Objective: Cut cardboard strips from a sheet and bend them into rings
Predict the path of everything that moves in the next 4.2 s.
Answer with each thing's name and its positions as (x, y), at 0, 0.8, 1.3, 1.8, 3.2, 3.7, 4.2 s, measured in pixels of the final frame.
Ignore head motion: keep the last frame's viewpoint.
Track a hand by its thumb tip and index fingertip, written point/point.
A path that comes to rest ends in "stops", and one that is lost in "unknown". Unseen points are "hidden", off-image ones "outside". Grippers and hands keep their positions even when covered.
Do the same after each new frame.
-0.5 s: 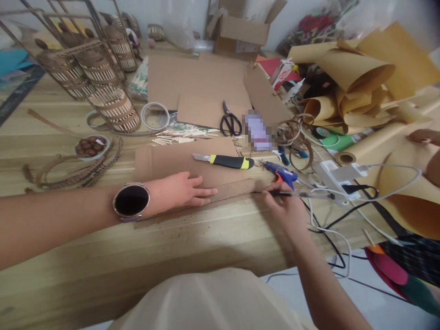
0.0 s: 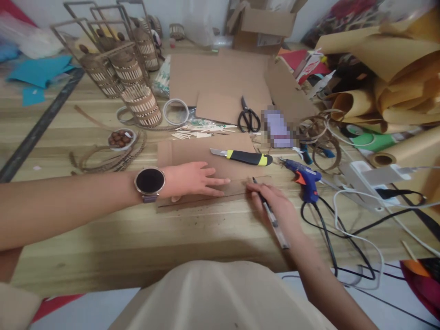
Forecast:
black and clear pen: (271, 214) (252, 227) (206, 219) (208, 217) (192, 221) (185, 219) (263, 206)
left hand: (178, 190)/(220, 198) (175, 189)/(205, 194) (183, 196)/(200, 200) (179, 197)/(194, 203) (202, 195)/(167, 209) (202, 194)/(185, 210) (181, 189)/(203, 191)
right hand: (254, 192)/(245, 187) (220, 206)/(211, 204) (186, 212)/(186, 213) (187, 210)/(187, 211) (171, 215)/(166, 218) (169, 214)/(162, 214) (240, 190)/(232, 189)

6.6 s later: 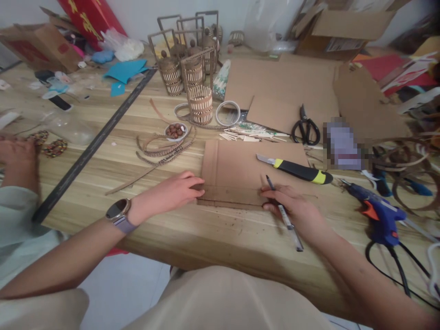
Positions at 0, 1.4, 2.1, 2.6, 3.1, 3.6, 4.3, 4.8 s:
black and clear pen: (284, 213) (230, 211) (248, 213) (312, 214) (371, 211) (286, 145) (281, 141) (281, 141)
black and yellow utility knife: (296, 170) (296, 170) (296, 170) (296, 170) (296, 170) (296, 170) (319, 202) (336, 229)
long flat cardboard strip: (253, 197) (255, 197) (252, 198) (251, 197) (255, 195) (254, 192) (236, 179) (235, 176)
left hand: (193, 194)/(202, 196) (201, 192)/(213, 202) (200, 190)/(223, 198) (211, 189)/(223, 199) (244, 204)/(242, 200) (245, 196)/(243, 197) (239, 207)/(246, 204) (223, 199)/(240, 201)
right hand: (265, 203)/(259, 199) (210, 207)/(209, 207) (228, 207)/(226, 208) (283, 209)/(283, 212) (343, 200)/(343, 207) (281, 151)/(287, 147) (313, 188)/(307, 199) (328, 225)/(317, 218)

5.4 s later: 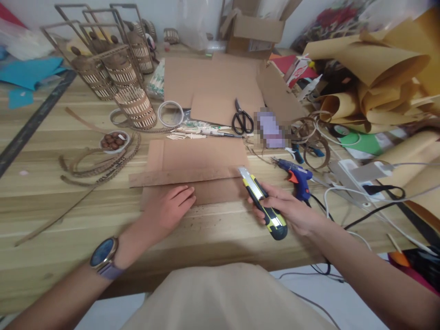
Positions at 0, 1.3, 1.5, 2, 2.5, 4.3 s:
black and yellow utility knife: (262, 204) (239, 193) (241, 190) (244, 185) (244, 186) hidden
left hand: (185, 204)/(194, 199) (208, 185)/(209, 169) (208, 185)/(209, 168) (218, 180)/(219, 164) (218, 181)/(220, 165) (224, 181)/(225, 166)
right hand: (256, 202)/(249, 193) (221, 198)/(224, 195) (219, 197)/(223, 193) (220, 195)/(222, 190) (229, 194)/(223, 195) unknown

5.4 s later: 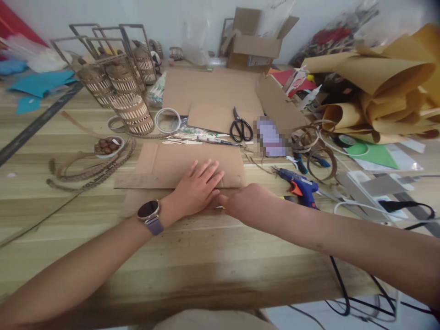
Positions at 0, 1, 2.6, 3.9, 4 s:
black and yellow utility knife: (251, 204) (259, 204) (281, 207) (271, 202) (255, 202)
long flat cardboard strip: (177, 181) (176, 181) (178, 180) (186, 174) (185, 173)
rectangular cardboard sheet: (188, 174) (188, 174) (188, 174) (197, 171) (196, 170)
left hand: (218, 190)/(222, 174) (218, 191)/(221, 174) (216, 191)/(220, 175) (181, 197)/(186, 183) (172, 204)/(175, 191)
right hand: (232, 206)/(224, 199) (241, 206)/(237, 206) (263, 207)/(259, 206) (245, 205)/(249, 199) (229, 205)/(236, 200)

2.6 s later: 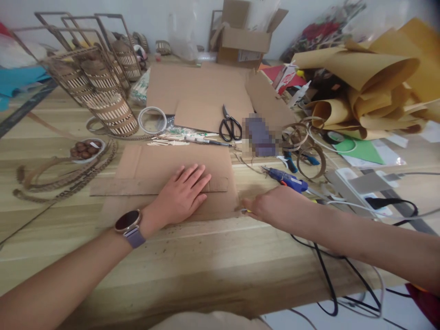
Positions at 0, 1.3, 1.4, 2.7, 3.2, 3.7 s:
black and yellow utility knife: (271, 208) (260, 205) (244, 206) (233, 200) (267, 201) (274, 203)
long flat cardboard strip: (162, 186) (170, 180) (169, 178) (162, 182) stops
rectangular cardboard sheet: (173, 180) (182, 175) (182, 174) (175, 176) stops
left hand: (205, 195)/(209, 177) (167, 203)/(173, 187) (157, 211)/(161, 196) (166, 206)/(177, 196) stops
right hand: (253, 209)/(249, 207) (233, 209)/(239, 202) (217, 210)/(225, 204) (217, 201)/(213, 199) (253, 198)/(243, 196) (255, 203)/(255, 201)

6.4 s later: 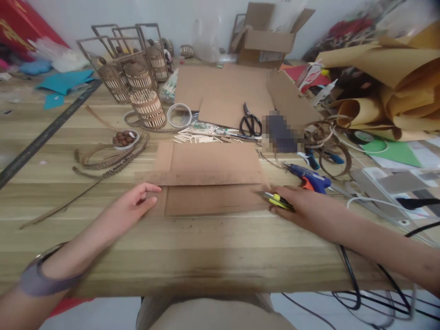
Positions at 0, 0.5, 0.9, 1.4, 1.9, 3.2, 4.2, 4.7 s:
black and yellow utility knife: (290, 207) (239, 210) (231, 210) (228, 206) (231, 207) (266, 202) (247, 204) hidden
left hand: (158, 194)/(160, 192) (190, 194)/(197, 183) (197, 197)/(204, 181) (197, 198)/(203, 181) (196, 197)/(204, 181) (196, 197)/(204, 181) (196, 197)/(204, 181) (204, 196)/(210, 180)
right hand: (271, 203)/(265, 194) (223, 211)/(226, 209) (222, 209)/(219, 211) (228, 207)/(213, 208) (227, 208)/(216, 210) (246, 203)/(237, 199) (245, 205)/(230, 209) unknown

